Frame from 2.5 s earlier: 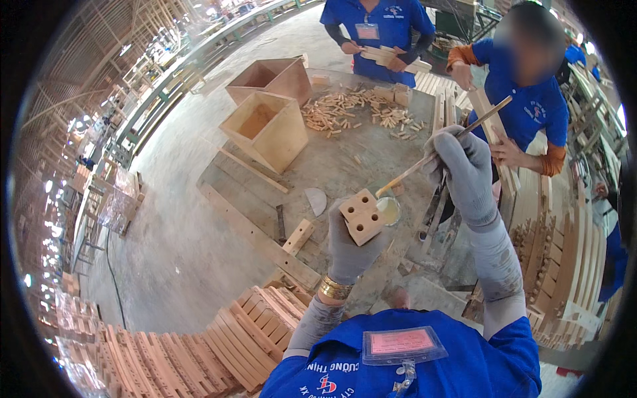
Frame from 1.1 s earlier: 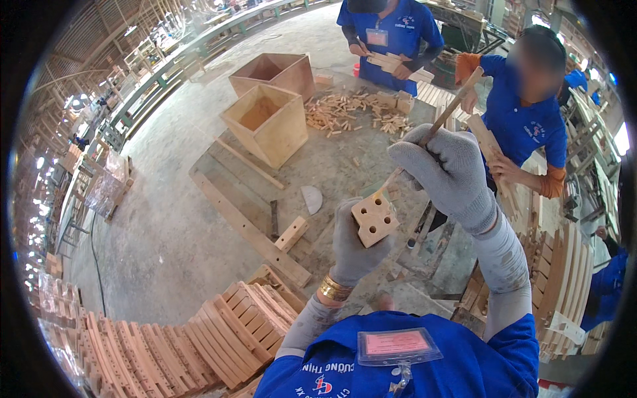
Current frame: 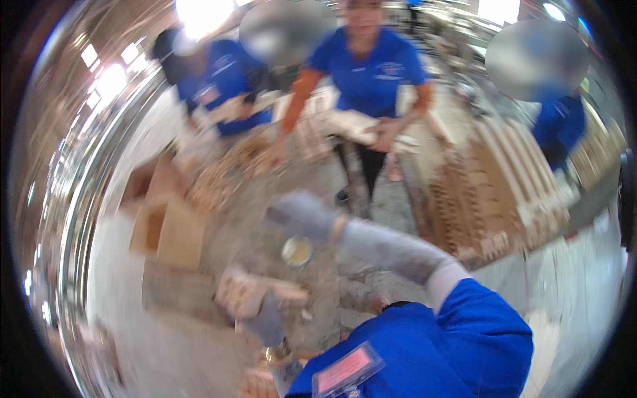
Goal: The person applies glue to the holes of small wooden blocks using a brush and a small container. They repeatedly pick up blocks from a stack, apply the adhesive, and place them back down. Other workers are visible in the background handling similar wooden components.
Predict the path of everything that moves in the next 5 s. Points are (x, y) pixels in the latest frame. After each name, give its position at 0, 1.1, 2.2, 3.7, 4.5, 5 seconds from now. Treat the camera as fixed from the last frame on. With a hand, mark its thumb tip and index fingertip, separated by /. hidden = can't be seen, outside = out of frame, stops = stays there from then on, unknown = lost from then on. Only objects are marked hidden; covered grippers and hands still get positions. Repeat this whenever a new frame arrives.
thin wooden glue stick: hidden (290, 242) (239, 209) (214, 257) (276, 244) (292, 241)
pair of curved wooden pieces with drilled holes: (254, 293) (252, 294) (260, 276) (257, 286) (245, 296) (247, 291)
left hand: (266, 289)/(250, 284) (272, 290)/(228, 282) (282, 279)/(247, 272) (278, 281)/(242, 273) (261, 292)/(232, 287) (271, 287)/(226, 283)
right hand: (273, 220)/(280, 218) (287, 250)/(294, 248) (224, 239)/(231, 235) (223, 298)/(228, 287) (265, 223)/(276, 216) (290, 251)/(295, 247)

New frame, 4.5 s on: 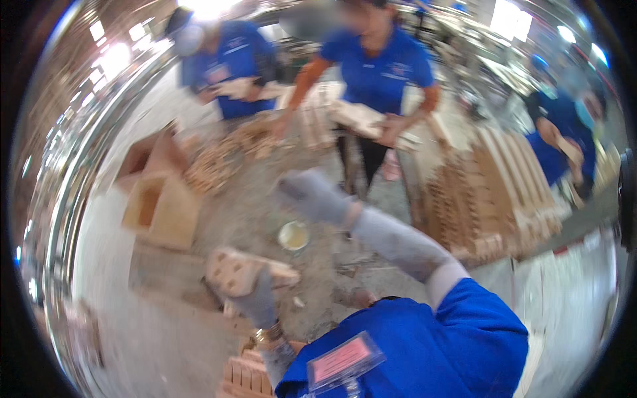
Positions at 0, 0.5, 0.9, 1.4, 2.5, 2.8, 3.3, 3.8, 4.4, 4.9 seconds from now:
thin wooden glue stick: (282, 222) (294, 222) (290, 229) (270, 177) (246, 182) (234, 201) (235, 179) (230, 205) (333, 230) hidden
pair of curved wooden pieces with drilled holes: (244, 272) (249, 268) (248, 266) (260, 247) (267, 245) (270, 244) (269, 245) (269, 247) (220, 266) (244, 256)
left hand: (261, 269)/(232, 261) (272, 265)/(226, 257) (272, 262)/(231, 255) (278, 251)/(244, 245) (282, 249)/(251, 241) (284, 250)/(253, 240) (283, 250)/(253, 241) (286, 252)/(255, 242) (202, 273)/(193, 260) (218, 263)/(191, 260)
right hand: (277, 197)/(288, 192) (291, 232)/(297, 229) (288, 239)/(291, 236) (251, 195)/(250, 195) (231, 209)/(233, 202) (224, 237)/(224, 229) (218, 219)/(226, 213) (222, 232)/(239, 223) (323, 243)/(321, 231) (406, 256)/(407, 232)

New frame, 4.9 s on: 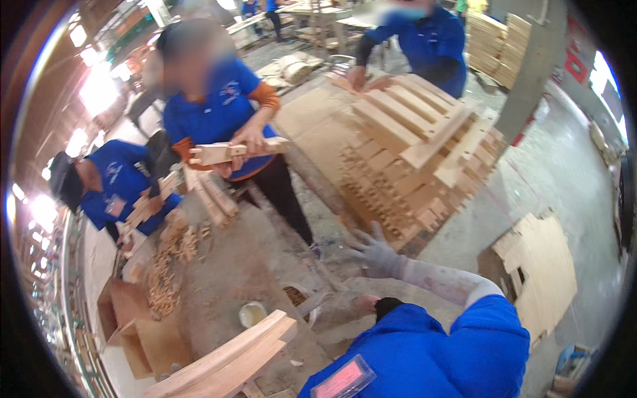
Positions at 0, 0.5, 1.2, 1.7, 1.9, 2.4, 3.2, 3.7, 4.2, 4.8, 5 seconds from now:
thin wooden glue stick: hidden hidden (276, 280) (313, 230) (288, 264) (277, 273) hidden hidden (256, 321) (244, 362) (240, 363)
pair of curved wooden pieces with drilled holes: (224, 366) (234, 330) (213, 325) (220, 315) (215, 321) (204, 306) (201, 283) (190, 310) stops
left hand: (200, 395)/outside (193, 359)/(178, 364) (182, 336)/(163, 343) (169, 343)/(151, 336) (163, 346)/(152, 327) (151, 318)/(151, 307) outside outside outside/(228, 391) outside outside
right hand: (359, 272)/(343, 253) (354, 243)/(342, 205) (303, 328)/(259, 283) (327, 285)/(298, 229) (308, 302)/(270, 260) (289, 308)/(261, 271) (227, 264)/(211, 254) (238, 292)/(220, 282) (270, 337)/(245, 324) (263, 371)/(235, 367) (259, 369)/(232, 367)

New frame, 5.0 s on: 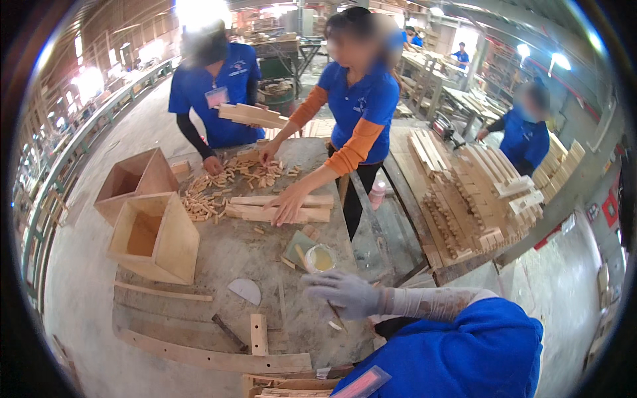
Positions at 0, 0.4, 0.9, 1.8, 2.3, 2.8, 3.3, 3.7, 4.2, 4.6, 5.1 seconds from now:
thin wooden glue stick: (320, 287) hidden hidden (339, 259) (292, 335) (311, 254) (296, 247) (288, 252) (323, 280) (342, 240) (324, 252)
pair of curved wooden pieces with drilled holes: hidden outside outside outside outside (296, 290) (274, 301) (268, 295) (273, 308) (291, 307) (299, 295)
left hand: (229, 365)/(210, 371) outside outside (250, 358)/(235, 361) (229, 396)/outside (314, 299)/(281, 293) (281, 327)/(245, 338) (273, 301)/(231, 304) (285, 305)/(243, 294) (309, 306)/(269, 304) (316, 294)/(277, 290)
right hand: (333, 303)/(310, 287) (361, 220)/(354, 199) (340, 281)/(322, 263) (344, 283)/(324, 263) (323, 375)/(267, 339) (328, 292)/(279, 255) (293, 295)/(269, 245) (271, 283)/(268, 251) (303, 286)/(284, 276) (338, 251)/(338, 251) (321, 261)/(323, 261)

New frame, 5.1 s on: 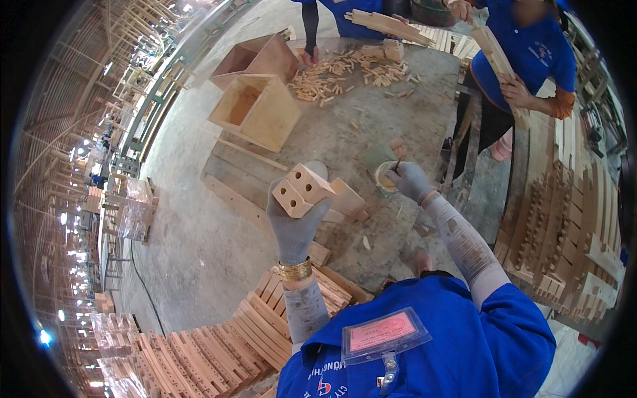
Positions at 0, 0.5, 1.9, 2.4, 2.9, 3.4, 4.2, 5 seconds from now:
thin wooden glue stick: (396, 167) (423, 153) (374, 98) (404, 106) (370, 115) (399, 134) (389, 159) (325, 106)
pair of curved wooden pieces with drilled holes: (305, 191) (310, 187) (356, 169) (351, 170) (350, 174) (328, 177) (321, 184) (333, 178)
left hand: (327, 198)/(296, 179) (332, 200)/(306, 177) (373, 184)/(353, 159) (371, 184)/(349, 161) (373, 185)/(350, 163) (352, 191)/(326, 167) (346, 195)/(318, 169) (355, 189)/(332, 168)
right hand: (388, 174)/(393, 175) (414, 151)/(406, 151) (353, 132)/(367, 130) (372, 130)/(384, 127) (352, 149)/(365, 144) (392, 146)/(397, 143) (383, 169)/(389, 167) (305, 144)/(313, 138)

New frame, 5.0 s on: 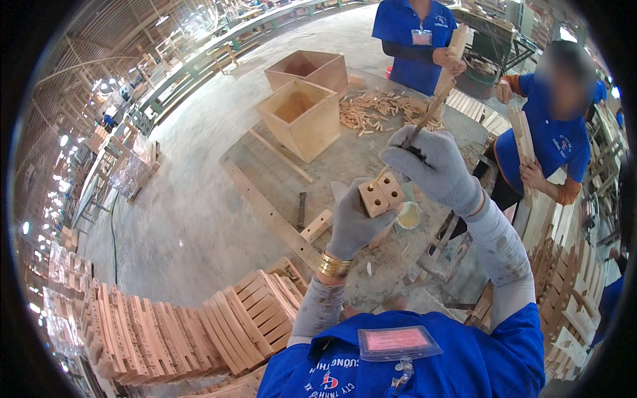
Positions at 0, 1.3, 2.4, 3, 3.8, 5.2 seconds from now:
thin wooden glue stick: (414, 133) (413, 202) (419, 200) (442, 145) (430, 125) (456, 214)
pair of curved wooden pieces with drilled holes: (381, 195) (374, 193) (374, 190) (381, 188) (383, 188) (330, 200)
left hand: (397, 209)/(382, 186) (388, 209)/(374, 185) (389, 206)/(376, 181) (396, 204)/(380, 183) (398, 202)/(383, 181) (226, 192)/(239, 172)
right hand: (390, 155)/(394, 154) (405, 207)/(411, 208) (407, 206)/(410, 207) (415, 157)/(416, 155) (397, 144)/(404, 148) (435, 229)/(446, 191)

